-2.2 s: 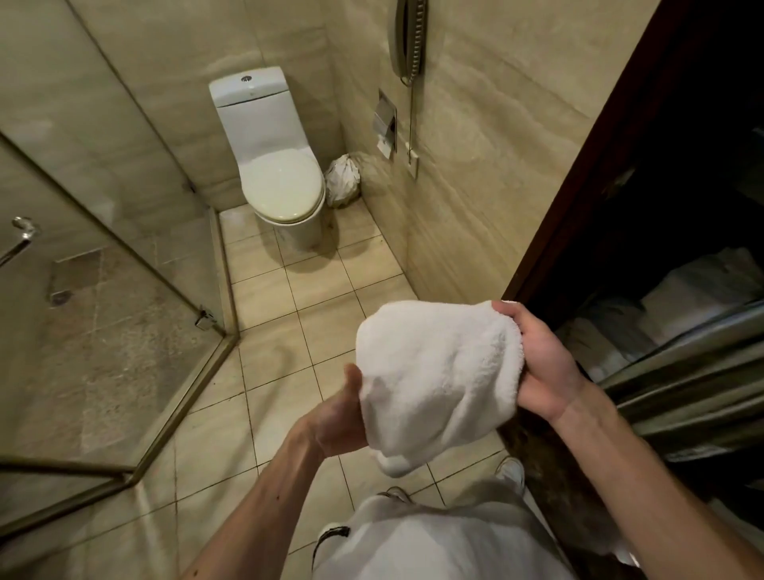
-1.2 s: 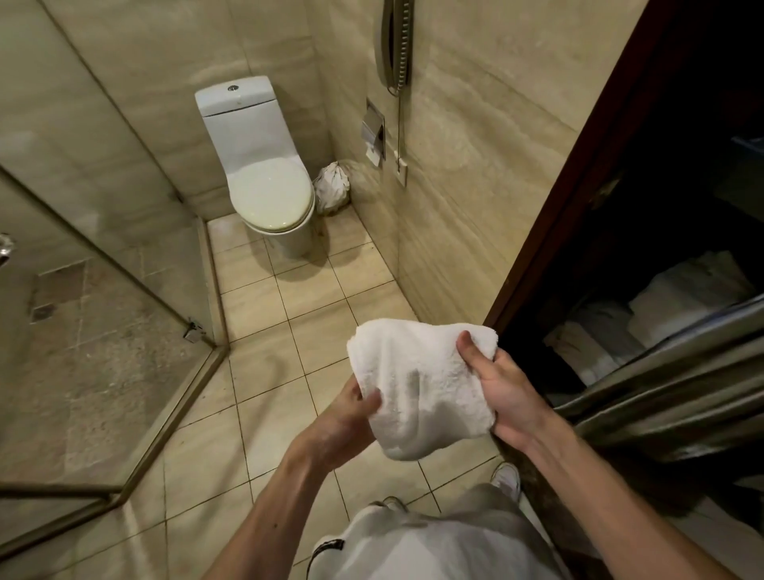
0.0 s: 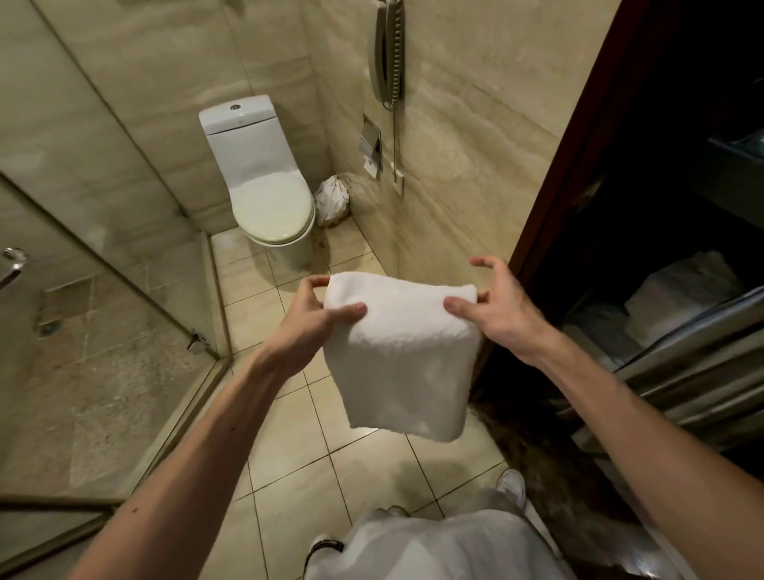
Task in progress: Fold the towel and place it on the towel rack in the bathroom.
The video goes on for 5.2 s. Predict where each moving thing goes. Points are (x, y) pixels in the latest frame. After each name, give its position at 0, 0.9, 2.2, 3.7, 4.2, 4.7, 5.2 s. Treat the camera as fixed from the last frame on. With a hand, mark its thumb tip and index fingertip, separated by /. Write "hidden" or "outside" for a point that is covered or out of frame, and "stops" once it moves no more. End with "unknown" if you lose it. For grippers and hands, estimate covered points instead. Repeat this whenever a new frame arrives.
plain white terry towel: (403, 349) (394, 271) (426, 367) (408, 262) (376, 326) (359, 348) (326, 240)
left hand: (366, 308)/(338, 278) (346, 215)/(340, 207) (324, 269)/(378, 290) (322, 255)/(331, 221) (316, 268)/(326, 249) (314, 324)/(327, 349) (307, 241)/(307, 243)
right hand: (442, 303)/(465, 261) (447, 222)/(451, 200) (457, 336)/(431, 340) (499, 218)/(500, 187) (444, 284)/(409, 292) (397, 327)/(394, 302) (343, 217)/(347, 218)

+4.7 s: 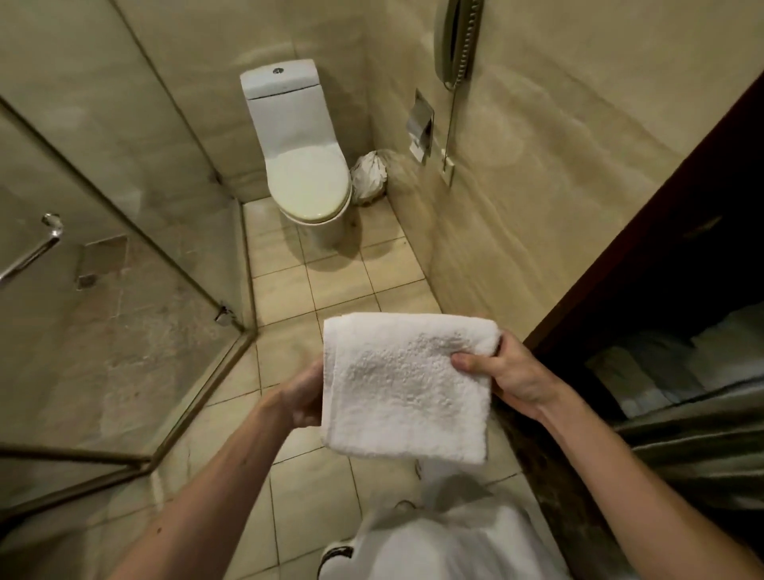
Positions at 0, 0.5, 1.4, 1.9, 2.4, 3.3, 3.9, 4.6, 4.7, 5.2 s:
plain white terry towel: (408, 386) (373, 244) outside outside outside outside outside hidden hidden hidden
left hand: (363, 359)/(372, 382) (353, 244)/(351, 244) outside outside outside outside outside outside (231, 4)/(223, 6) (267, 79)/(263, 74)
right hand: (452, 365)/(447, 330) (395, 219)/(397, 218) outside outside outside outside outside outside (228, 10)/(231, 10) (256, 53)/(261, 59)

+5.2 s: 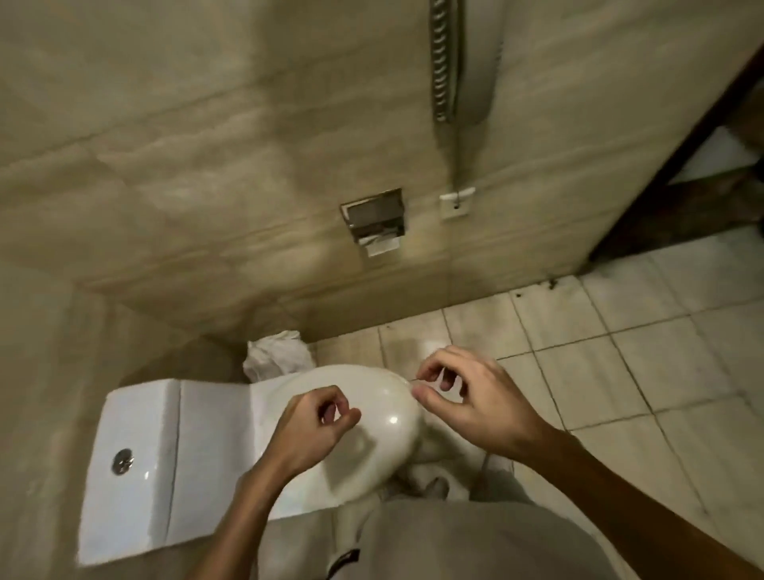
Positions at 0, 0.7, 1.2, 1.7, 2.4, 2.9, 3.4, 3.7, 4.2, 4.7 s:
left hand: (358, 411)/(344, 418) (702, 256)/(682, 257) (728, 226)/(719, 223) outside outside outside outside outside outside outside
right hand: (413, 388)/(419, 383) (720, 313)/(722, 301) outside outside outside outside outside outside outside outside

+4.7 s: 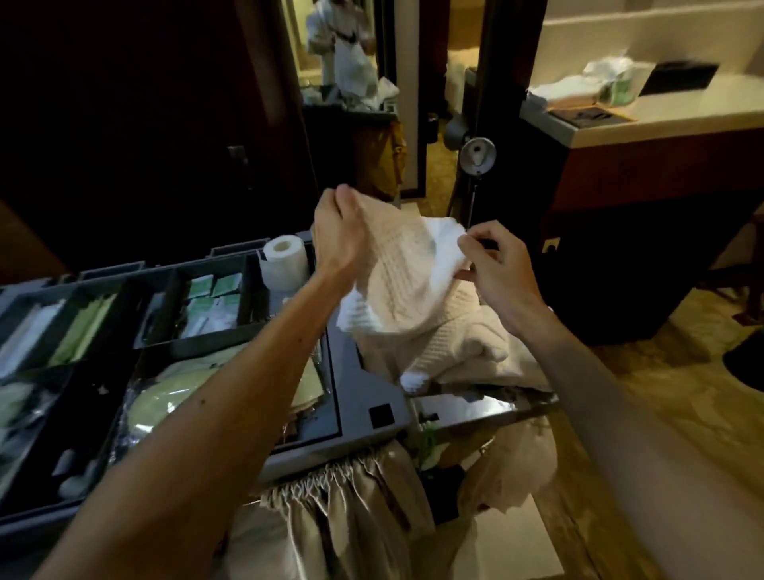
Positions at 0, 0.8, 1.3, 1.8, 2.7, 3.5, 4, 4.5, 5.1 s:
white waffle-textured towel: (400, 275) outside hidden hidden hidden hidden hidden hidden hidden

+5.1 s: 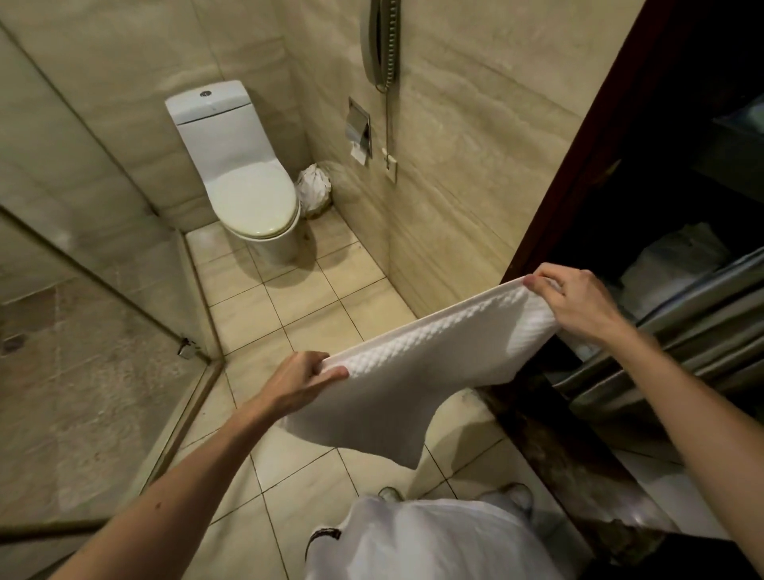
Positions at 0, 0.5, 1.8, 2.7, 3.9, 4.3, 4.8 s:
white waffle-textured towel: (412, 371) (424, 368) (428, 381) (420, 389) (415, 364) (430, 362) (400, 359)
left hand: (347, 365)/(322, 385) (319, 347)/(303, 373) (426, 345)/(429, 354) (410, 336)/(420, 337) (351, 299)/(353, 311) (363, 264)/(371, 277) (324, 235)/(332, 246)
right hand: (524, 276)/(531, 297) (529, 287)/(539, 304) (436, 341)/(426, 355) (451, 341)/(465, 318) (489, 333)/(497, 334) (525, 304)/(501, 307) (464, 355)/(428, 352)

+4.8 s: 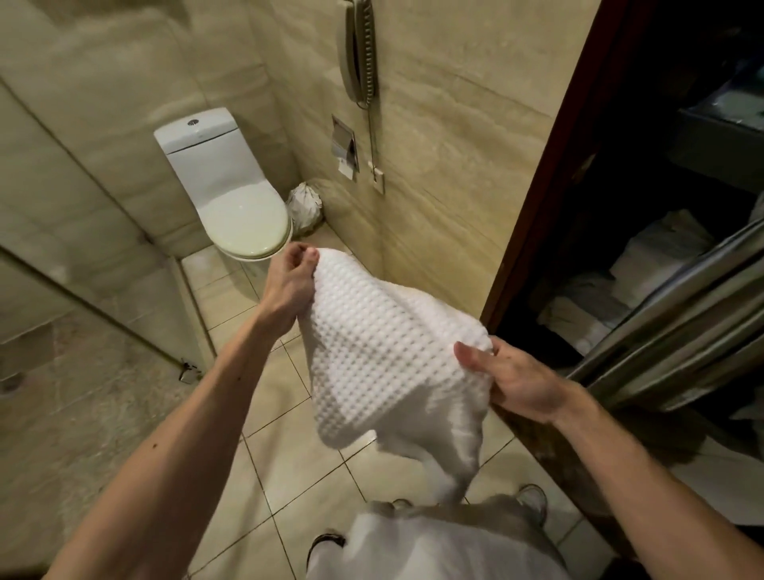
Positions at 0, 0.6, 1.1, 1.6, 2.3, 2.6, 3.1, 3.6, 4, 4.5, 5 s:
white waffle-textured towel: (396, 361) (430, 345) (433, 370) (410, 374) (413, 359) (403, 334) (389, 309) (401, 285) (404, 293) (430, 266) (454, 343)
left hand: (315, 247)/(323, 257) (347, 321)/(403, 341) (389, 391)/(399, 387) (370, 376)/(386, 353) (372, 336)/(358, 298) (361, 300)/(331, 266) (332, 237)/(297, 217) (336, 225)/(325, 197) (349, 230)/(332, 218) (348, 170)/(338, 180) (333, 220)/(357, 239)
right hand: (455, 349)/(423, 351) (512, 249)/(462, 252) (554, 246)/(488, 254) (473, 332)/(452, 334) (472, 325)/(455, 335) (472, 296)/(458, 289) (455, 247)/(448, 214) (445, 249)/(466, 188) (462, 235)/(490, 228) (511, 204)/(534, 156) (503, 291)/(469, 284)

